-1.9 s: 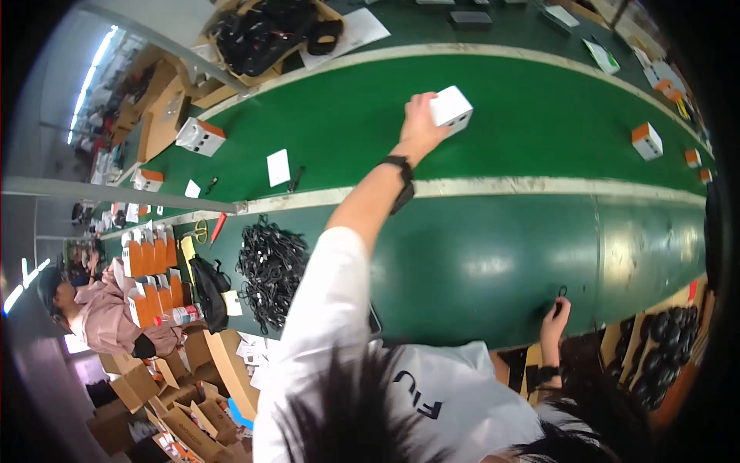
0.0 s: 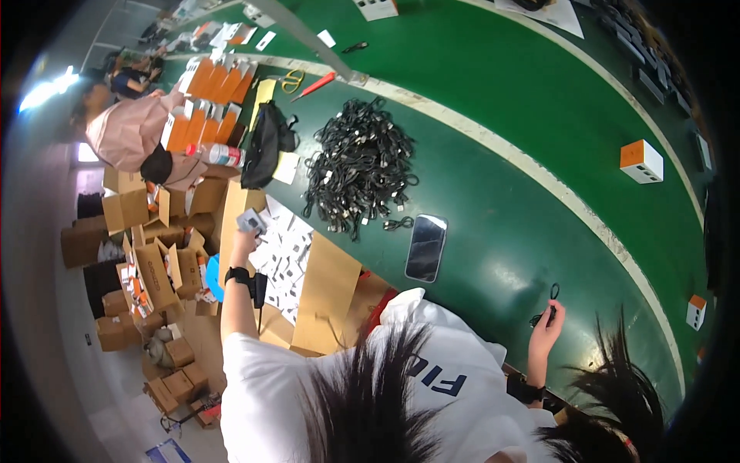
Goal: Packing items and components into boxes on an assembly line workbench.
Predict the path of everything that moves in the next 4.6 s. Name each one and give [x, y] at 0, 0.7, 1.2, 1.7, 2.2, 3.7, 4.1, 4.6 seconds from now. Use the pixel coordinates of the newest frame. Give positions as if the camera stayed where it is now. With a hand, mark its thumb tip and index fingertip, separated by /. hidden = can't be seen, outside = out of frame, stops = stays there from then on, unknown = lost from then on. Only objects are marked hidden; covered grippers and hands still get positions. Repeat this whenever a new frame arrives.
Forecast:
white and orange product box: [376, 8] [376, 8] [376, 8] [376, 8] [376, 8] [376, 8] outside [554, 201]
small white leaflet: [326, 38] [326, 38] [336, 44] [351, 24] [251, 238] hidden hidden hidden
coiled black cable: [552, 306] [532, 296] [516, 305] [513, 280] [512, 277] [523, 229] [528, 249] [531, 282]
coiled black cable: [355, 47] [355, 47] [355, 47] [355, 47] [355, 47] [385, 7] [421, 48] [494, 167]
left hand: [252, 228]/[252, 236] [381, 58]/[370, 60] [346, 52]/[327, 61] [364, 33]/[353, 33] [255, 234]/[240, 218] [409, 6]/[393, 11] [416, 4]/[413, 11] [497, 163]/[500, 171]
right hand: [548, 310]/[549, 303] [534, 301]/[534, 295] [513, 296]/[515, 290] [512, 288]/[511, 283] [512, 283]/[512, 275] [521, 230]/[524, 220] [527, 256]/[531, 247] [526, 287]/[538, 262]

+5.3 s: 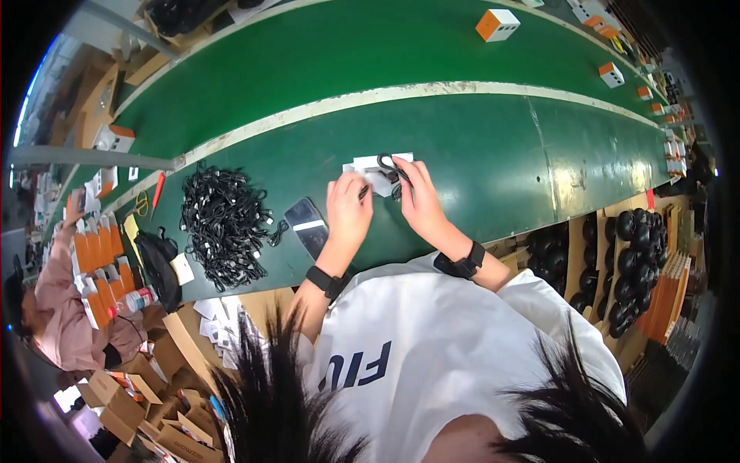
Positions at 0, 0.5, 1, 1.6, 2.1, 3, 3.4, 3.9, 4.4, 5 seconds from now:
white and orange product box: [379, 176] [376, 169] [374, 172] [380, 161] [381, 163] [378, 167] [377, 169] [375, 167] [386, 166] [389, 173]
coiled black cable: [394, 171] [403, 153] [406, 161] [382, 175] [395, 187] [402, 207] [403, 204] [398, 194] [412, 195] [421, 203]
coiled black cable: [363, 191] [375, 182] [387, 174] hidden hidden [376, 190] [365, 193] [363, 189] [363, 180] [361, 183]
left hand: [365, 187]/[362, 186] [389, 190]/[381, 180] [378, 173]/[379, 168] [377, 180]/[377, 173] [369, 180]/[378, 174] [362, 184]/[369, 181] [365, 191]/[362, 189] [363, 189]/[360, 179] [371, 177]/[359, 180] [379, 185]/[368, 176]
right hand: [404, 179]/[396, 158] [401, 165]/[399, 146] [402, 161]/[406, 151] [386, 171]/[391, 165] [405, 186]/[403, 179] [400, 193]/[406, 192] [401, 195]/[403, 191] [403, 190]/[392, 177] [401, 180]/[411, 183] [408, 187]/[408, 182]

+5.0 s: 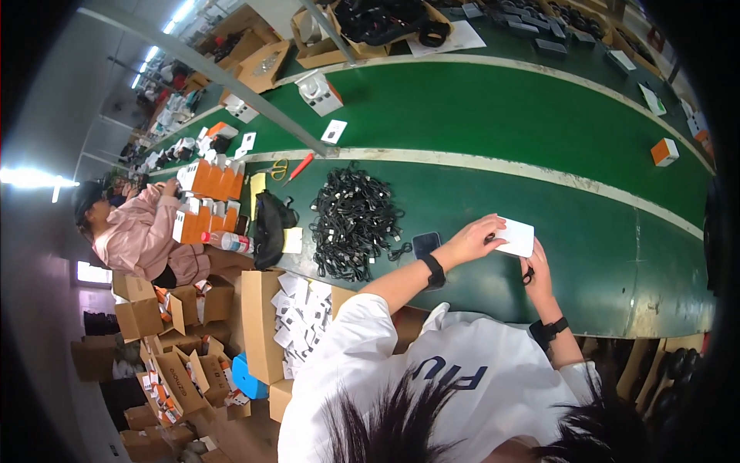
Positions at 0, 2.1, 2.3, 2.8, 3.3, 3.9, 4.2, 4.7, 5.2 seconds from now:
white and orange product box: [513, 238] [505, 175] [520, 120] [549, 101] stops
white and orange product box: [319, 93] [319, 93] [319, 93] [319, 93] [319, 93] [319, 93] [319, 93] [380, 82] [497, 147]
small white leaflet: [333, 132] [333, 132] [333, 132] [333, 132] [387, 130] [280, 285] hidden hidden hidden
coiled black cable: [527, 274] [559, 235] [541, 241] [533, 260] [532, 262] [526, 252] [528, 254] [527, 259] [542, 217]
coiled black cable: [490, 237] [484, 166] [507, 107] hidden hidden hidden hidden [351, 92] [444, 161]
left hand: [502, 245]/[497, 235] [502, 191]/[499, 160] [517, 130]/[510, 104] [497, 101]/[481, 85] [385, 146]/[365, 141] [280, 284]/[270, 280] [308, 199]/[303, 208] [361, 89]/[355, 97] [462, 160]/[462, 180]
right hand: [523, 257]/[525, 253] [554, 229]/[561, 232] [540, 241]/[543, 236] [531, 259]/[535, 253] [531, 264]/[533, 253] [526, 253]/[530, 245] [528, 253]/[531, 247] [527, 260]/[530, 250] [527, 210]/[526, 206]

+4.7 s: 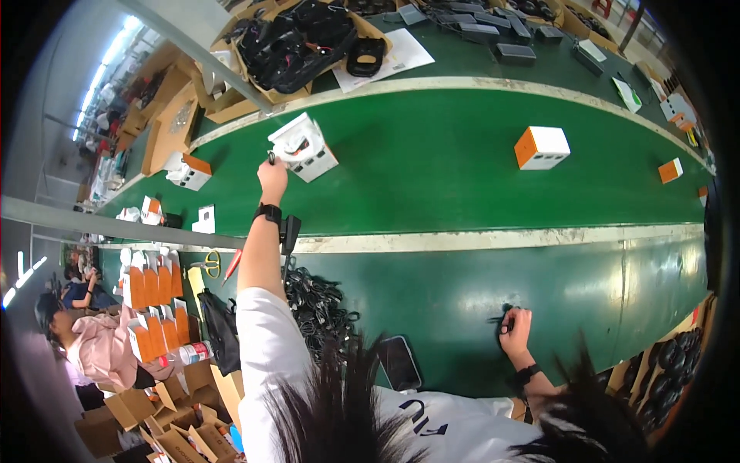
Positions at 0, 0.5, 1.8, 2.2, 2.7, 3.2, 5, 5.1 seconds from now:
white and orange product box: [304, 148] [477, 282] [509, 314] [508, 310] [509, 308] [506, 298] [507, 305] [508, 304]
coiled black cable: [506, 324] [530, 335] [517, 295] [505, 297] [508, 290] hidden hidden hidden
coiled black cable: [272, 159] [403, 269] [489, 320] [480, 300] [481, 306] [490, 307] [464, 293] [464, 293]
left hand: [282, 153]/[278, 162] [427, 266]/[429, 285] [498, 334]/[487, 309] [482, 300]/[478, 293] [478, 306]/[480, 303] [496, 310]/[492, 296] [484, 300]/[477, 287] [483, 297]/[475, 284]
right hand: [507, 324]/[509, 316] [513, 330]/[512, 324] [510, 298]/[514, 290] [510, 300]/[508, 294] [511, 297]/[511, 290] [500, 298]/[499, 294] [508, 297]/[512, 274] [509, 298]/[514, 275]

